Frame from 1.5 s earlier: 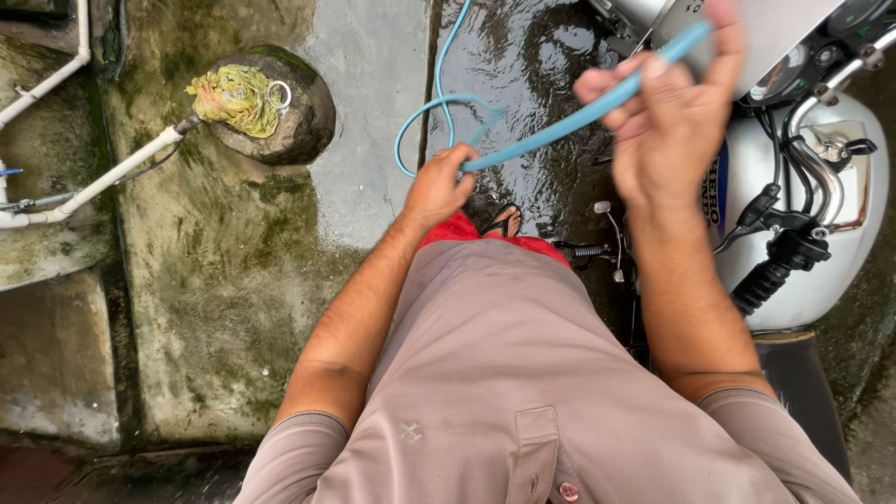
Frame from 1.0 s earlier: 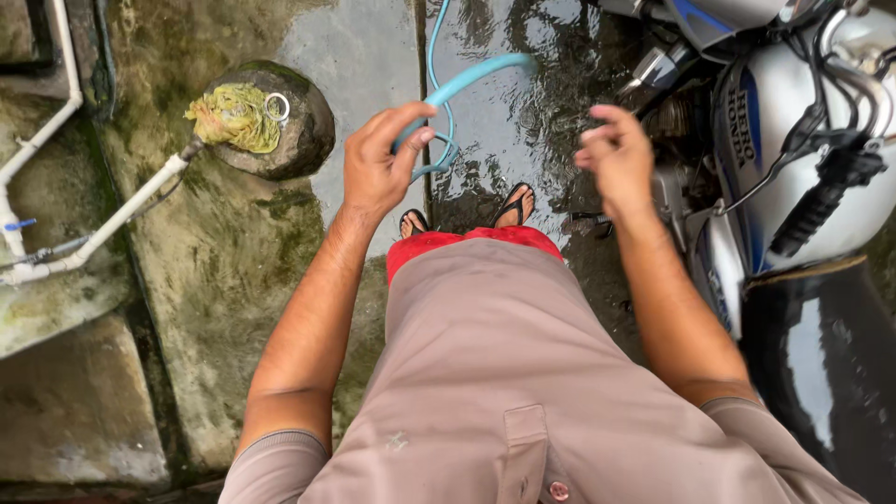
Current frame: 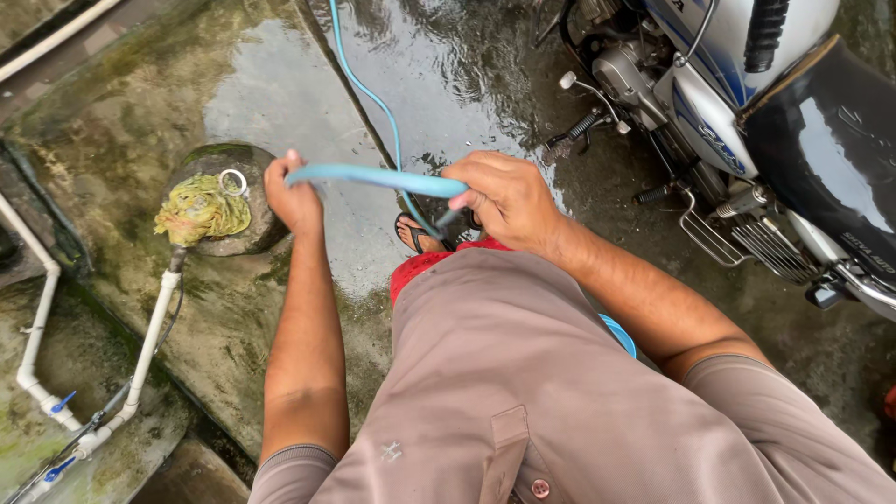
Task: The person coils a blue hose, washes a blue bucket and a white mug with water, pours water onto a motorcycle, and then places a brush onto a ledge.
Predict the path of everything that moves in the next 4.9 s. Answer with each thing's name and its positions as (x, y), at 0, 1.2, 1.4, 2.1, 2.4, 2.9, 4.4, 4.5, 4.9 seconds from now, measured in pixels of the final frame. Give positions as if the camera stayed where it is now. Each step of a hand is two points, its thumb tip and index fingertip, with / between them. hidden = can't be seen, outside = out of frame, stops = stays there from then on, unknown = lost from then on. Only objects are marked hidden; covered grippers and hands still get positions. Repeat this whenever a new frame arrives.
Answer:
blue hose: (385, 178) (407, 147) (370, 127) (324, 114) (448, 86) (321, 20) outside outside (371, 93)
left hand: (292, 151)/(300, 165) (386, 197)/(342, 142) (345, 172)/(330, 165) (273, 212)/(265, 210) (212, 252)/(237, 260) (353, 100)/(313, 81) outside outside unknown
right hand: (454, 196)/(450, 180) (422, 177)/(409, 137) (414, 142)/(408, 115) (383, 82)/(393, 67) outside (376, 15)/outside outside (369, 55)/(382, 55) (480, 105)/(487, 100)

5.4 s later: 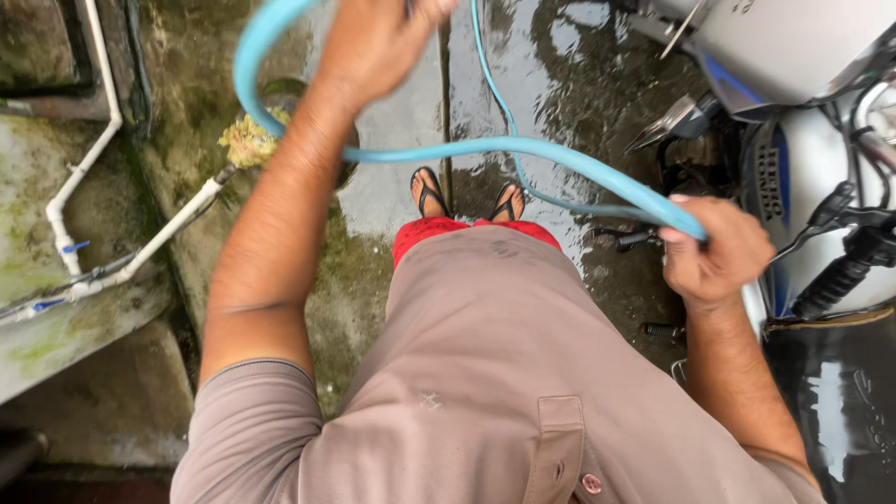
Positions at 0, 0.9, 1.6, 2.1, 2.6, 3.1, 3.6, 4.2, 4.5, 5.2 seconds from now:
blue hose: (476, 146) (511, 147) (510, 153) (475, 70) (372, 29) outside outside outside outside outside
left hand: (452, 16)/(434, 4) (494, 237)/(491, 213) (452, 242)/(471, 245) (398, 58)/(433, 108) outside (467, 23)/(477, 13) outside (361, 68)/(372, 65) outside outside
right hand: (667, 211)/(683, 197) outside (559, 105)/(570, 83) (505, 137)/(496, 129) (563, 208)/(573, 199) (544, 41)/(589, 27) outside (464, 18)/outside (448, 51)/(455, 2) outside

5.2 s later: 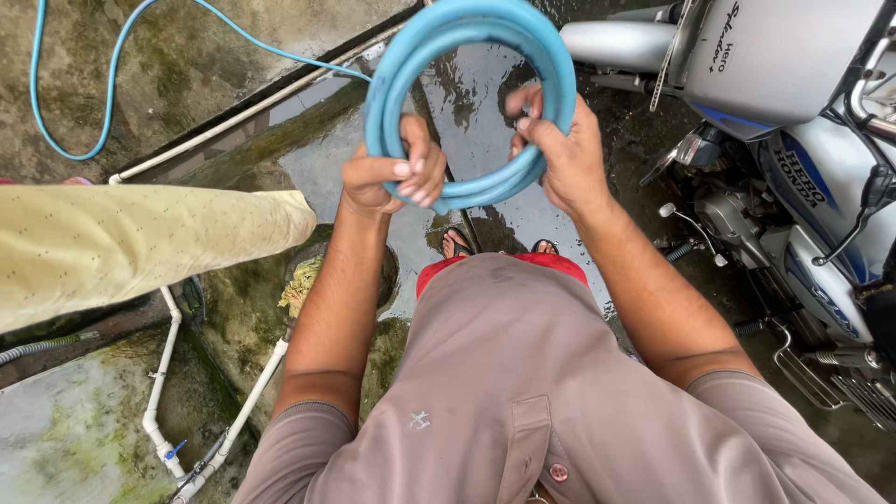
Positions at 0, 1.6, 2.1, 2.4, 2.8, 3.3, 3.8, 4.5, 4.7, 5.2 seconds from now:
blue hose: (469, 101) (368, 20) (405, 58) (397, 27) (404, 52) (405, 64) (399, 45) (362, 63) (303, 109) (190, 93)
right hand: (527, 121)/(533, 109) (639, 189)/(641, 199) (571, 141)/(573, 124) (530, 84)/(523, 55) outside unknown

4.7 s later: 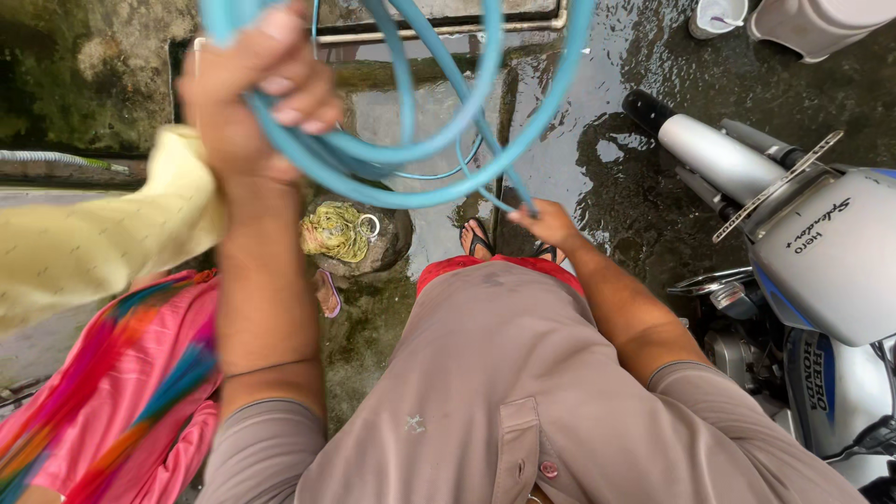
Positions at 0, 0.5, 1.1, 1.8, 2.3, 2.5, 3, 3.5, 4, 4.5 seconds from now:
blue hose: (392, 105) (296, 58) (445, 100) (460, 122) (460, 94) (439, 101) (210, 116) (223, 71) (352, 75) (401, 84)
left hand: (258, 33)/(277, 52) outside (435, 73)/(443, 81) (448, 163)/(457, 139) (430, 138)/(432, 118) (415, 138)/(414, 126) outside outside (311, 22)/(307, 34) (417, 95)/(392, 60)
right hand: (512, 219)/(524, 220) (539, 256)/(545, 230) (458, 95)/(452, 78) (484, 118)/(465, 77) (493, 76)/(516, 22) (483, 109)/(516, 70) (558, 209)/(562, 201) (647, 257)/(665, 250) (518, 232)/(525, 213) (465, 183)/(469, 142)

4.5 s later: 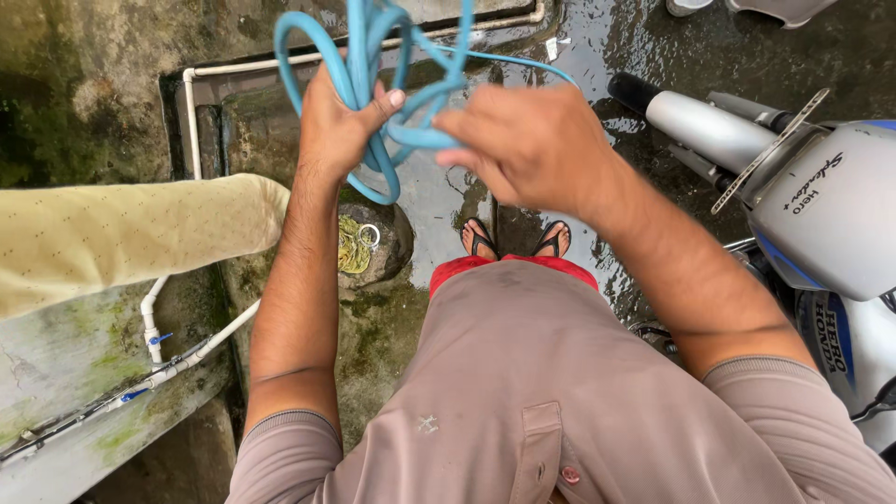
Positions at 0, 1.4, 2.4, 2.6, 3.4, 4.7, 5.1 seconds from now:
blue hose: (378, 84) (309, 162) (358, 101) (382, 91) (476, 133) (380, 119) (268, 90)
left hand: (396, 95)/(369, 64) (186, 183)/(215, 137) (292, 26)/(319, 24) (330, 34)/(338, 21) (456, 121)/(469, 100) (273, 157)/(305, 92) (96, 78)/(113, 57)
right hand: (448, 171)/(448, 131) (618, 118)/(625, 110) (564, 196)/(577, 163) (543, 191)/(543, 163) (468, 156)/(478, 121) (502, 137)/(520, 115) (551, 197)/(558, 196)

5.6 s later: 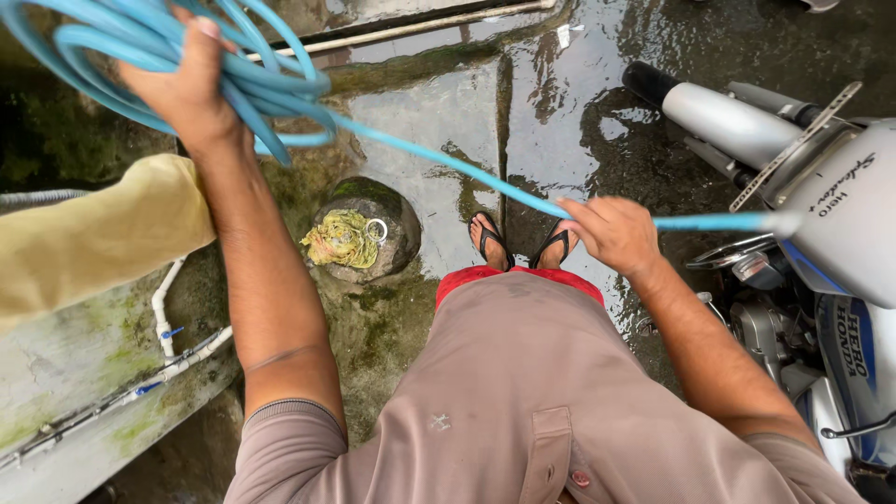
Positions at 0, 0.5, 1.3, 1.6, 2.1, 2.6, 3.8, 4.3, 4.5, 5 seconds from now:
blue hose: (224, 63) (370, 62) (395, 78) (404, 18) outside outside outside outside outside outside
left hand: (200, 21)/(178, 17) (380, 85)/(358, 43) (408, 136)/(404, 82) (424, 89)/(415, 42) outside outside outside outside outside outside
right hand: (563, 227)/(562, 203) (411, 82)/(406, 57) (420, 112)/(362, 45) (451, 58)/outside outside outside outside outside outside outside

